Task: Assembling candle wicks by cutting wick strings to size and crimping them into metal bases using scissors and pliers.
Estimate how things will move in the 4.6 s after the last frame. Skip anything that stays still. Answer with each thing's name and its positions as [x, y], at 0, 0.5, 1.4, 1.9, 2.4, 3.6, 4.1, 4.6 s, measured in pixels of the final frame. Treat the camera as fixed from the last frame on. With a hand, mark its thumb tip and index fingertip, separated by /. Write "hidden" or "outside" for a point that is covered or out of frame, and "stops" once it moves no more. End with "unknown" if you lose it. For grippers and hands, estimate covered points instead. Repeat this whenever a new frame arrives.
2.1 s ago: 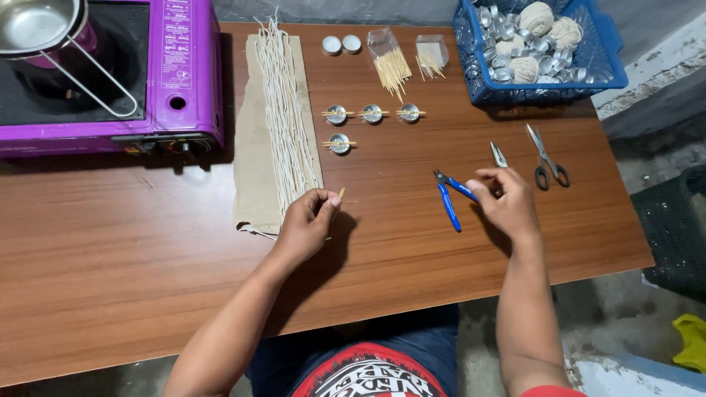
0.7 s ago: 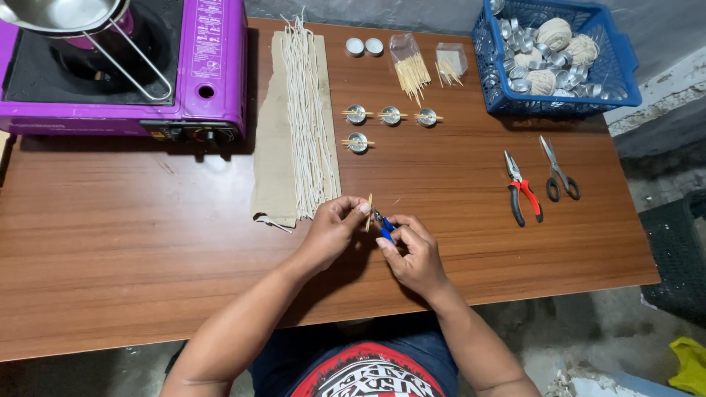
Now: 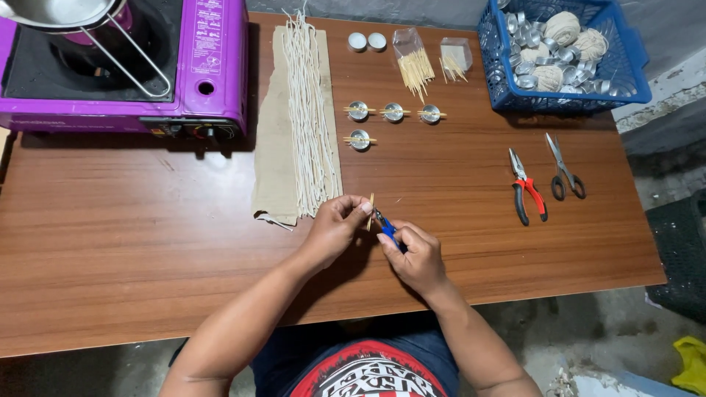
blue-handled flush cutters: [386, 227] [418, 208] [465, 174] [472, 182] stops
wooden toothpick wick holder: [371, 211] [370, 208] [361, 202] [373, 215] [377, 224] [377, 218] [382, 221] [382, 224]
left hand: [371, 205]/[375, 208] [369, 204]/[374, 208] [360, 198]/[367, 203] [372, 214]/[376, 221] [376, 225]/[379, 232] [379, 223]/[381, 218] [378, 221]/[381, 222] [376, 228]/[379, 225]
right hand: [381, 235]/[396, 248] [413, 214]/[424, 228] [455, 187]/[472, 186] [398, 202]/[391, 198] [392, 218]/[384, 220] [391, 217]/[390, 217] [391, 220]/[391, 219] [389, 224]/[390, 223]

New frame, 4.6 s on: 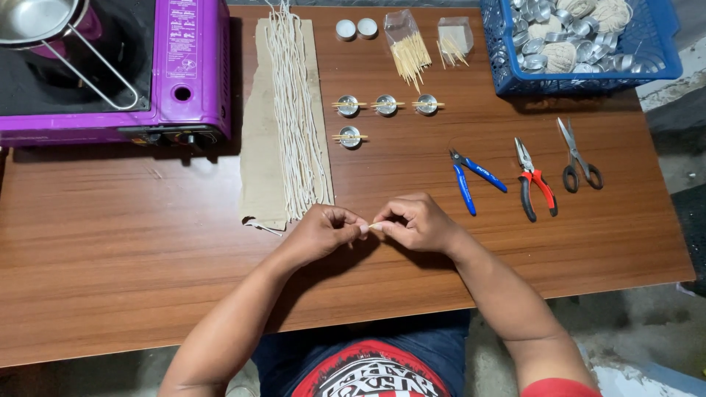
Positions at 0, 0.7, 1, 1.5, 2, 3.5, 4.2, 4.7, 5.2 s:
red and black needle-nose pliers: [532, 175] [532, 175] [532, 175] [532, 175] [529, 175] [386, 216] stops
wooden toothpick wick holder: [370, 226] [368, 223] [367, 221] [372, 213] [360, 202] [341, 191] [344, 192] stops
left hand: [363, 230]/[367, 226] [370, 227]/[366, 225] [364, 231]/[366, 224] [358, 220]/[361, 213] [357, 212]/[359, 205] [336, 196]/[338, 188] [343, 199]/[344, 190] [345, 200]/[346, 193] [346, 201]/[347, 195]
right hand: [375, 227]/[376, 225] [375, 223]/[376, 223] [378, 222]/[378, 221] [392, 214]/[389, 208] [512, 197]/[531, 198] [389, 245]/[400, 233] [384, 234]/[397, 227] [392, 226]/[398, 230] [392, 227]/[402, 232]

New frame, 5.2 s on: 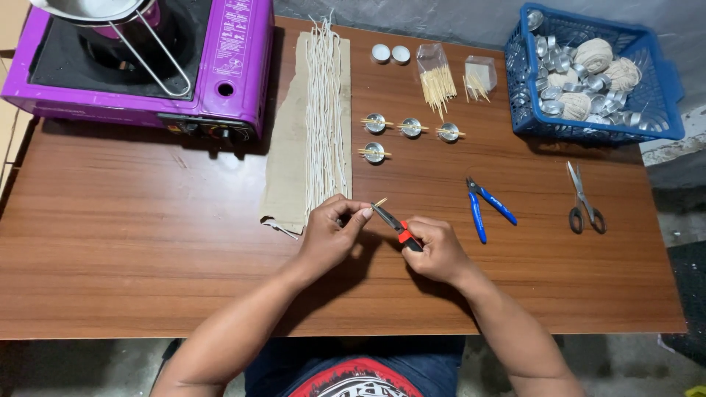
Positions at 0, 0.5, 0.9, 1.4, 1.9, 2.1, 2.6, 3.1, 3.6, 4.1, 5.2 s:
red and black needle-nose pliers: [404, 233] [409, 233] [408, 235] [409, 239] [529, 176] [547, 183] [456, 191] [401, 223] [401, 220] [399, 219] [406, 214]
wooden toothpick wick holder: [374, 206] [377, 226] [378, 232] [381, 236] [369, 205] [372, 209] [365, 197] [362, 195] [362, 194] [369, 196] [374, 189]
left hand: [372, 214]/[373, 208] [371, 231]/[371, 234] [373, 238]/[375, 236] [376, 243]/[377, 240] [362, 211]/[365, 209] [365, 212]/[369, 210] [360, 204]/[362, 200] [361, 201]/[363, 197] [361, 200]/[363, 196] [367, 202]/[367, 198] [366, 192]/[368, 190]
right hand: [408, 246]/[418, 251] [403, 245]/[419, 246] [405, 247]/[418, 248] [401, 246]/[418, 250] [519, 187]/[536, 195] [535, 187]/[549, 204] [455, 209]/[446, 198] [404, 237]/[408, 242] [398, 242]/[407, 241] [401, 238]/[408, 237] [398, 229]/[411, 233]

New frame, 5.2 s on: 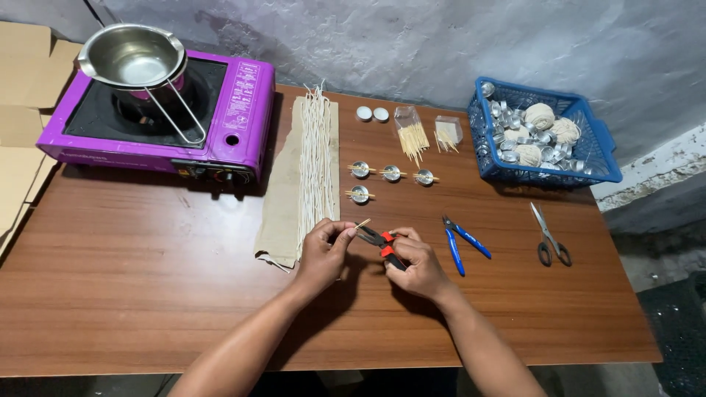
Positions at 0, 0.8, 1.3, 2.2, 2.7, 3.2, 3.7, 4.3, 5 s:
red and black needle-nose pliers: [387, 245] [390, 248] [388, 248] [387, 250] [387, 250] [392, 257] stops
wooden toothpick wick holder: [360, 225] [362, 228] [362, 230] [362, 230] [362, 230] [368, 251] [367, 257] stops
left hand: [352, 228]/[354, 226] [356, 232]/[357, 229] [356, 234]/[357, 231] [356, 235]/[358, 232] [355, 235]/[356, 232] [362, 256]/[363, 256] [363, 262]/[363, 263] [361, 262]/[361, 264] [360, 267]/[359, 268]
right hand: [382, 263]/[394, 266] [388, 266]/[398, 269] [387, 263]/[399, 269] [391, 265]/[397, 269] [386, 266]/[395, 270] [392, 270]/[405, 275] stops

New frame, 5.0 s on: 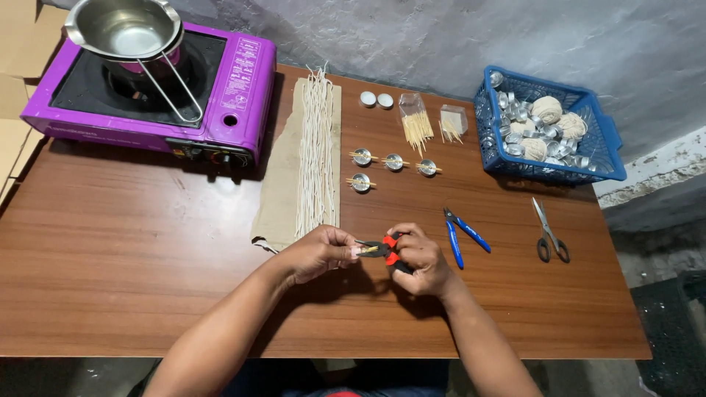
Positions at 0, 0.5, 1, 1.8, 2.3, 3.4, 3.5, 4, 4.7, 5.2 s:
red and black needle-nose pliers: [390, 250] [390, 250] [390, 250] [391, 254] [429, 214] stops
wooden toothpick wick holder: [365, 250] [365, 250] [365, 252] [365, 250] [352, 210] [352, 239] [352, 236] [368, 231] stops
short white wick piece: hidden hidden hidden hidden [330, 268] [330, 268] [330, 268] [331, 271] [350, 226] [352, 227]
left hand: [359, 256]/[358, 258] [358, 258]/[357, 258] [357, 258]/[357, 259] [358, 257]/[356, 258] [348, 220]/[348, 217] [341, 244]/[348, 223] [345, 247]/[349, 226] [325, 273]/[325, 271] [345, 227]/[345, 225] [347, 227]/[346, 226]
right hand: [389, 264]/[401, 268] [389, 263]/[402, 270] [388, 262]/[401, 269] [392, 265]/[403, 272] [428, 230]/[440, 234] [362, 240]/[359, 236] [367, 237]/[362, 234] [378, 232]/[375, 228] [375, 238]/[372, 230] [373, 241]/[370, 233]

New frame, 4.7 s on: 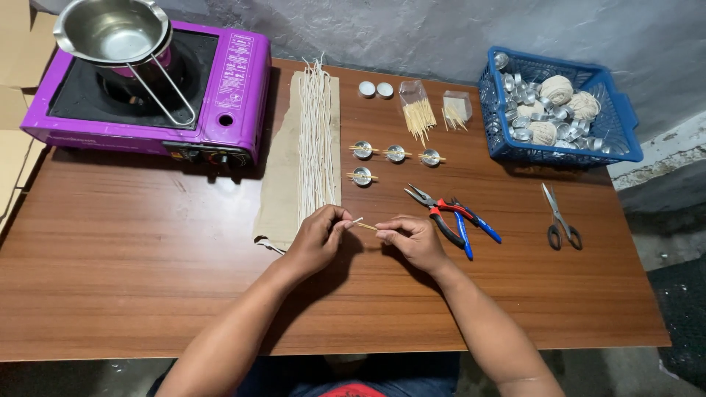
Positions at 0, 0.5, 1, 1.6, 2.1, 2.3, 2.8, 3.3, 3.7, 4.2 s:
wooden toothpick wick holder: [371, 227] [373, 229] [373, 230] [372, 230] [372, 235] [371, 237] [373, 235] [371, 241] [370, 246] [371, 248]
short white wick piece: [354, 222] [356, 223] [356, 222] [359, 225] [362, 233] [364, 235] [367, 235] [368, 241] [367, 246] [369, 248]
left hand: [350, 222]/[349, 220] [351, 222]/[350, 222] [349, 220]/[351, 219] [353, 224]/[352, 223] [355, 232]/[357, 233] [357, 234]/[358, 235] [361, 234]/[363, 238] [362, 244]/[364, 246] [363, 247]/[368, 247] [365, 251]/[369, 251]
right hand: [380, 232]/[377, 225] [378, 236]/[375, 227] [379, 236]/[376, 228] [378, 236]/[376, 228] [377, 242]/[375, 233] [377, 245]/[375, 236] [379, 242]/[376, 235] [379, 247]/[376, 241] [377, 251]/[376, 247] [377, 252]/[375, 250]

